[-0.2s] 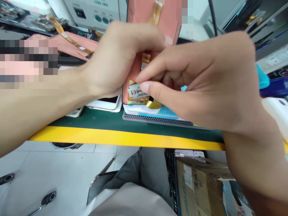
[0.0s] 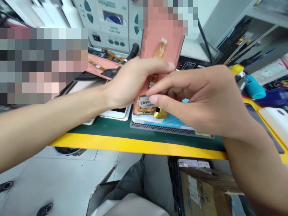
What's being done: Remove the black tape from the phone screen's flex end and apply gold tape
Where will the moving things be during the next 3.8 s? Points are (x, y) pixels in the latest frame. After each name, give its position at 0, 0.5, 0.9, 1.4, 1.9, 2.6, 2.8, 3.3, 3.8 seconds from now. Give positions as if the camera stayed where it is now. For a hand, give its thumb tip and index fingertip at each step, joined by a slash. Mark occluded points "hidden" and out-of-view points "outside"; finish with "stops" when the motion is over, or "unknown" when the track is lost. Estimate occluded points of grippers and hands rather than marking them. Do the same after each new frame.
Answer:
pink-backed phone screen with flex cable: (158, 60) (157, 61) (153, 64) (150, 64) (154, 60) stops
razor blade: (147, 103) (150, 93) (162, 78) (165, 62) (155, 71) (158, 60) (148, 68) (145, 75) (143, 78)
left hand: (173, 66)/(174, 89) (175, 56)/(166, 79) (176, 43)/(177, 67) (146, 10)/(183, 43) (143, 4)/(181, 38) (142, 6)/(183, 34) (143, 3)/(181, 34) (147, 3)/(182, 34) (146, 9)/(177, 36)
right hand: (156, 99)/(152, 107) (157, 90)/(151, 91) (167, 72)/(161, 72) (170, 63)/(163, 61) (162, 74)/(155, 69) (166, 72)/(162, 59) (159, 75)/(152, 68) (158, 80)/(149, 76) (156, 83)/(148, 79)

